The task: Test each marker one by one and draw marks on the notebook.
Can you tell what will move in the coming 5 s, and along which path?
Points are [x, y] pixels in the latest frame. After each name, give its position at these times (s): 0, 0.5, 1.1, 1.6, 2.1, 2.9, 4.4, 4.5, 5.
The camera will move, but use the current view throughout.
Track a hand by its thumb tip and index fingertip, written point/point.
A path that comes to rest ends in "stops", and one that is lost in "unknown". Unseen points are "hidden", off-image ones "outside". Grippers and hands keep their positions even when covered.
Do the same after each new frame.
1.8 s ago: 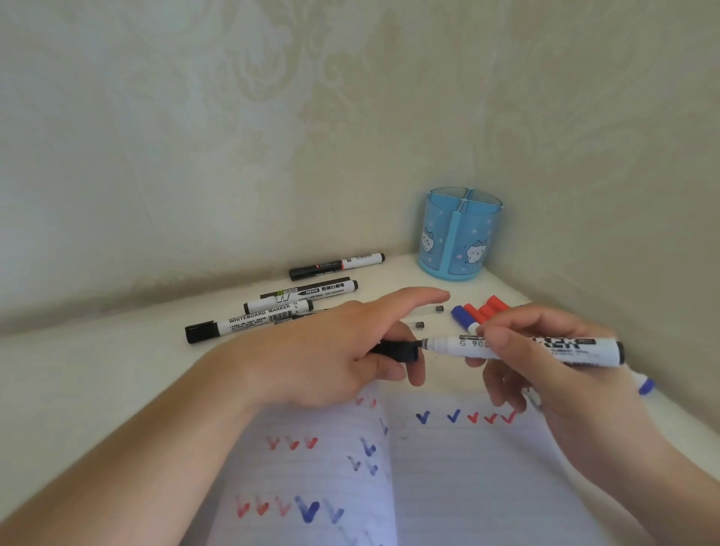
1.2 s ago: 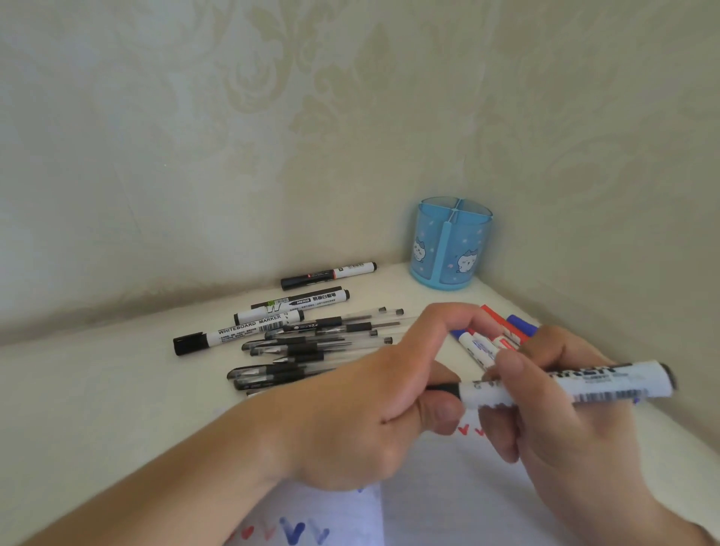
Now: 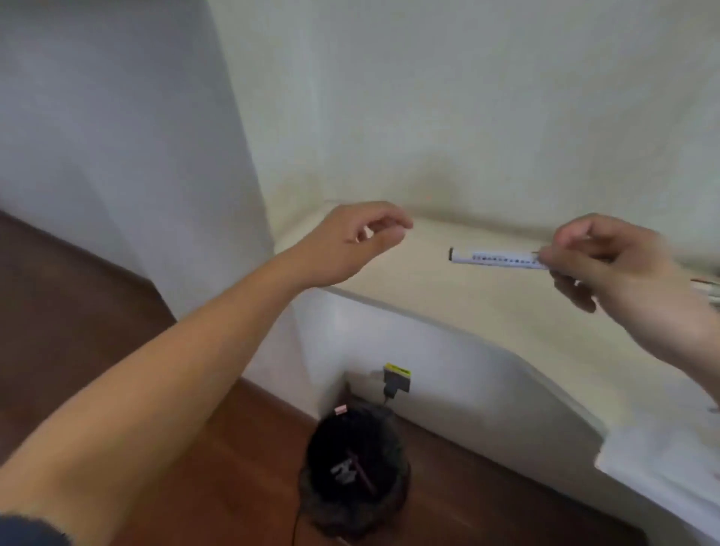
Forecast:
white marker with black cap and bold lettering: [512, 260] [341, 434] stops
left hand: [402, 231]/[411, 232] [299, 268]/[308, 262] outside outside outside outside outside outside outside
right hand: [537, 255]/[555, 263] [398, 275]/[402, 275] outside outside outside outside outside outside outside

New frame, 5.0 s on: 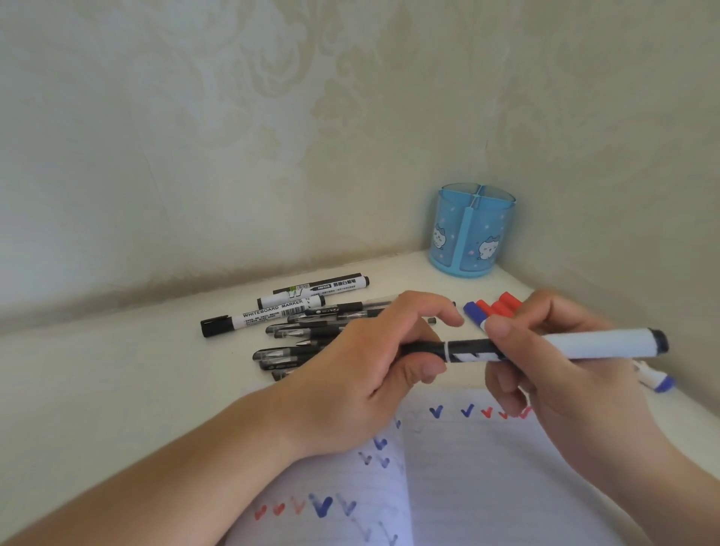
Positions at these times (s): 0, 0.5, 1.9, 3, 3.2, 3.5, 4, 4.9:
slim black-and-white marker: [531, 348] [541, 363] hidden hidden hidden hidden hidden hidden
white whiteboard marker with black cap: [263, 314] [263, 314] hidden [268, 315] [285, 263] [555, 332] [508, 389] [528, 374]
left hand: [448, 348]/[463, 315] [446, 355]/[457, 331] unknown
right hand: [508, 326]/[518, 355] [499, 327]/[539, 379] outside [501, 323]/[498, 321] [481, 329]/[484, 335] [554, 318]/[552, 323] [488, 379]/[504, 385] [470, 384]/[510, 399]

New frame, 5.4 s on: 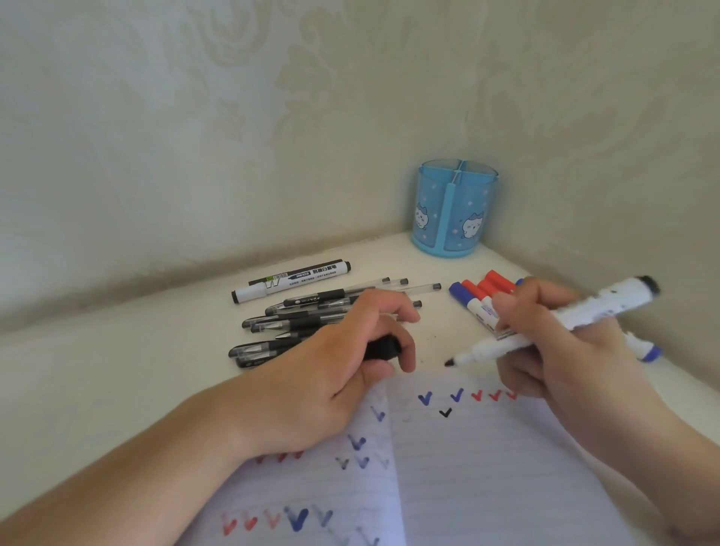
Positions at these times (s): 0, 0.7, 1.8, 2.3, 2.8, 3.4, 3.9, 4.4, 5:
white whiteboard marker with black cap: [551, 323] [498, 354] [530, 297] [524, 288] stops
white marker with white cap and green logo: [291, 283] [291, 283] [293, 277] [521, 350] [533, 427] [551, 334] [536, 341] [572, 313] [497, 339]
left hand: [388, 354]/[420, 317] [413, 347]/[426, 312] [260, 285]/[259, 277] [432, 337]/[439, 336] [475, 431]/[405, 437] [380, 341]/[399, 370] [397, 351]/[410, 363] [416, 348]/[429, 326] [425, 341]/[444, 287]
right hand: [488, 314]/[528, 344] [468, 349]/[445, 349] [523, 314]/[540, 310] [468, 366]/[449, 336] [422, 544]/[437, 466] [458, 337]/[523, 364] [476, 355]/[515, 371] [482, 321]/[522, 342] [483, 353]/[461, 337]

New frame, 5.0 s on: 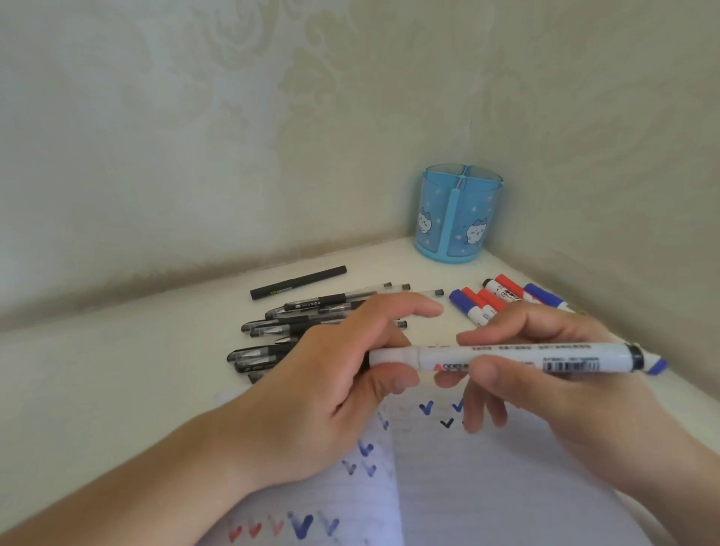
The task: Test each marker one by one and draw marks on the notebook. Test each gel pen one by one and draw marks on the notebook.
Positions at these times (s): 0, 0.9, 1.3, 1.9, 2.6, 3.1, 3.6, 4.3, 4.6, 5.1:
white marker with white cap and green logo: [504, 358] [562, 271] [540, 319] [520, 304] stops
slim black pen with yellow tip: [298, 283] [298, 283] [300, 279] [291, 268] [484, 366] [584, 317] [543, 359] [560, 343] [515, 352] [453, 337]
left hand: [427, 353]/[447, 297] [302, 279]/[307, 278] [281, 285]/[291, 288] [253, 264]/[264, 268] [431, 368]/[428, 356] [421, 348]/[410, 369] [410, 413]/[403, 383] [416, 375]/[403, 369] [421, 366]/[408, 363] [413, 346]/[406, 357]
right hand: [487, 369]/[464, 350] [543, 280]/[541, 277] [526, 317]/[545, 309] [527, 297]/[529, 300] [456, 383]/[468, 370] [541, 328]/[503, 290] [486, 363]/[521, 381] [516, 322]/[491, 358] [488, 335]/[488, 355] [566, 321]/[527, 308]

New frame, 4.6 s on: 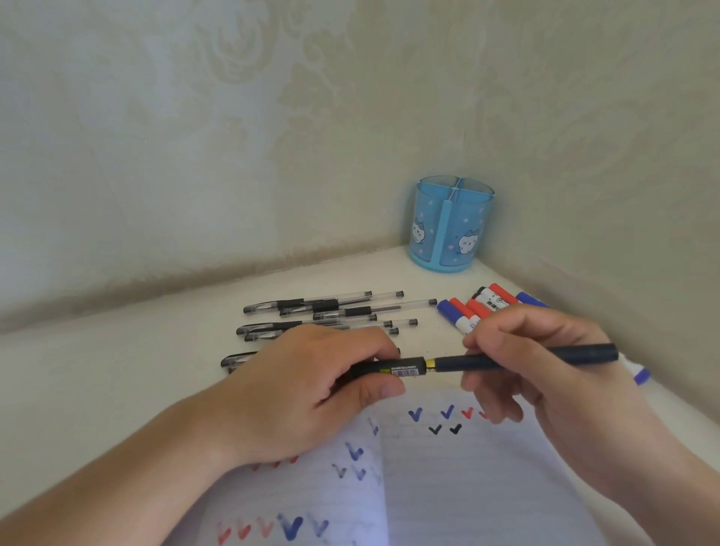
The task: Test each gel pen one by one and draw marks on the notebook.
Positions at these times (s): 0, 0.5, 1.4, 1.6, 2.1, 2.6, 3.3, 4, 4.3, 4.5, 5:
slim black pen with yellow tip: [495, 360] [443, 346] [388, 323] [396, 330] [366, 383] hidden hidden hidden hidden hidden hidden
clear gel pen with black grip: [307, 302] [307, 302] [307, 302] [307, 302] [307, 302] [307, 302] [307, 302] [311, 301] [329, 243] [537, 324] [594, 345]
left hand: [409, 373]/[397, 370] [401, 354]/[395, 364] [364, 320]/[364, 312] [368, 322]/[358, 310] [73, 323]/[99, 310] unknown
right hand: [473, 344]/[473, 363] [542, 332]/[510, 318] [462, 337]/[475, 310] [466, 337]/[485, 328] [418, 275]/[450, 270] unknown

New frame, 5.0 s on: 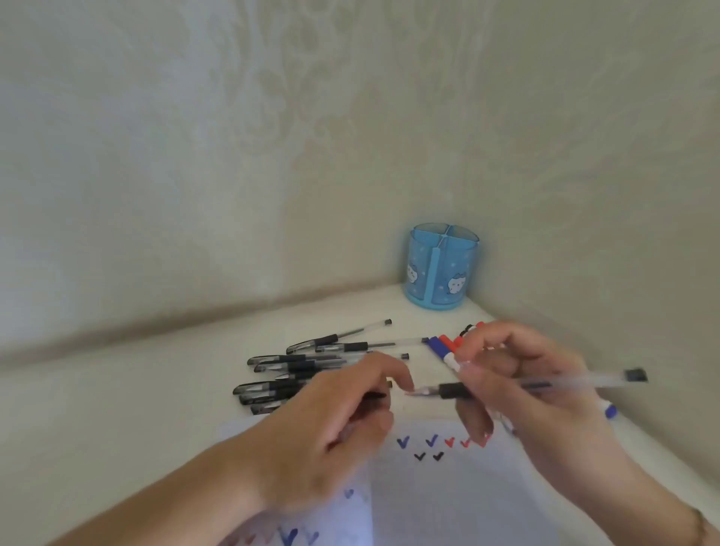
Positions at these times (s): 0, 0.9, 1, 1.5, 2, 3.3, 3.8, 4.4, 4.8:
clear gel pen with black grip: [529, 385] [530, 414] [531, 412] [533, 407] [506, 407] [443, 405] [508, 363] [498, 369] [485, 375]
clear gel pen with black grip: [340, 335] [340, 335] [340, 335] [340, 335] [340, 335] [340, 335] [338, 336] [415, 312] [468, 434]
left hand: [400, 404]/[420, 396] [394, 415]/[416, 396] [396, 418]/[416, 399] [399, 423]/[413, 394] [397, 397]/[399, 384] [390, 389]/[393, 360] [300, 336]/[301, 340] [345, 314]/[342, 307] [411, 424]/[417, 413]
right hand: [456, 378]/[460, 374] [445, 419]/[484, 445] [447, 415]/[485, 441] [456, 415]/[489, 435] [501, 410]/[479, 394] [451, 425]/[439, 381] [516, 374]/[530, 386] [473, 391]/[468, 352] [427, 449]/[421, 419]

